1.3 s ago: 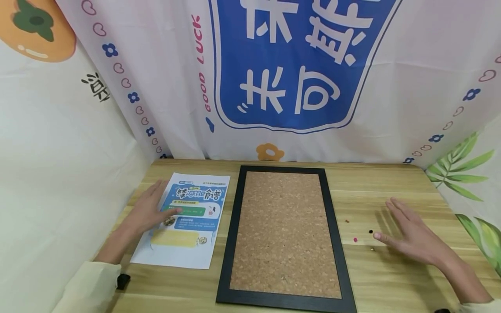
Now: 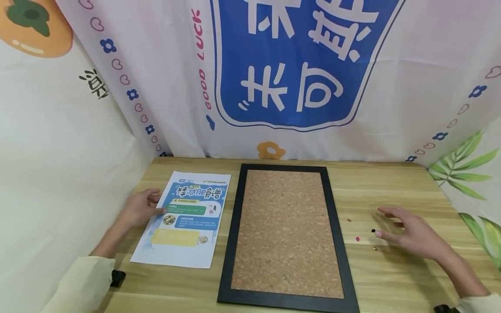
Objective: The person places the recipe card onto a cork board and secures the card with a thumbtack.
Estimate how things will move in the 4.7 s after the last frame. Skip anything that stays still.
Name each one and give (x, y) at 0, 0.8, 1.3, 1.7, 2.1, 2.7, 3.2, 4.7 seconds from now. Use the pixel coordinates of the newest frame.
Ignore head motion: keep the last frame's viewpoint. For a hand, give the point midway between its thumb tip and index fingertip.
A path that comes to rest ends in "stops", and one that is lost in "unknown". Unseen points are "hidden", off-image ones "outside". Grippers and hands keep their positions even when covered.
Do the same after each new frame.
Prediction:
printed recipe sheet: (187, 217) (187, 213) (185, 205) (190, 200) (206, 204) (229, 209) (248, 214) (284, 226)
left hand: (156, 200) (152, 196) (148, 191) (152, 187) (169, 187) (192, 190) (209, 194) (245, 207)
right hand: (368, 220) (367, 225) (368, 227) (367, 229) (365, 230) (364, 230) stops

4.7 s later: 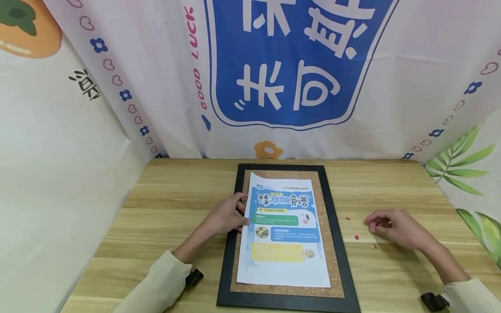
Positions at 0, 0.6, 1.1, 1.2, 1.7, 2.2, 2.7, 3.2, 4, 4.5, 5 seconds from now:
black thumbtack: hidden hidden hidden hidden hidden hidden hidden (285, 196) (277, 190) hidden hidden
right hand: (359, 227) (350, 217) (331, 210) (327, 209) (310, 207) (300, 202) (288, 198) (279, 194) (270, 189) (263, 186) (259, 184)

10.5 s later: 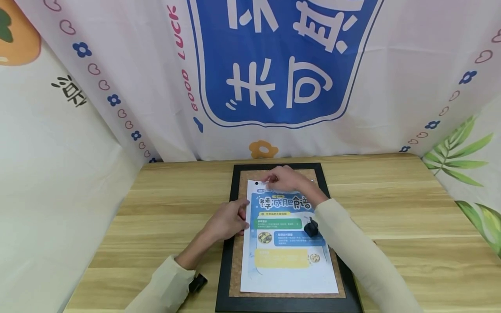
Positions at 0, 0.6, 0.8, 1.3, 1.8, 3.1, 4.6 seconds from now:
right hand: (257, 184) (276, 194) (281, 196) (295, 200) (313, 200) (340, 210) (335, 219)

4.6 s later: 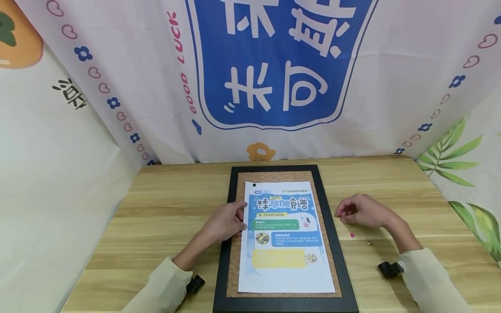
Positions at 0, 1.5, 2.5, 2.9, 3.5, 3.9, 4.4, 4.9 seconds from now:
pink thumbtack: hidden (334, 201) (320, 193) (318, 191) (314, 188) (311, 185) (308, 184) (308, 183)
right hand: (332, 219) (326, 202) (312, 193) (310, 191) (306, 188) (303, 186) (301, 184) (299, 183)

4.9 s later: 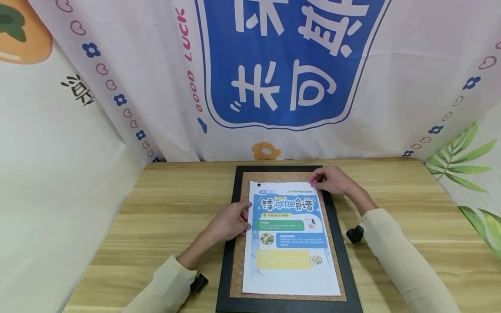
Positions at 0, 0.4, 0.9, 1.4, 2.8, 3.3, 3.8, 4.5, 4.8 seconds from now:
right hand: (304, 183) (303, 184) (303, 183) (302, 183) (301, 182) (301, 181) (307, 183) (324, 198) (329, 204)

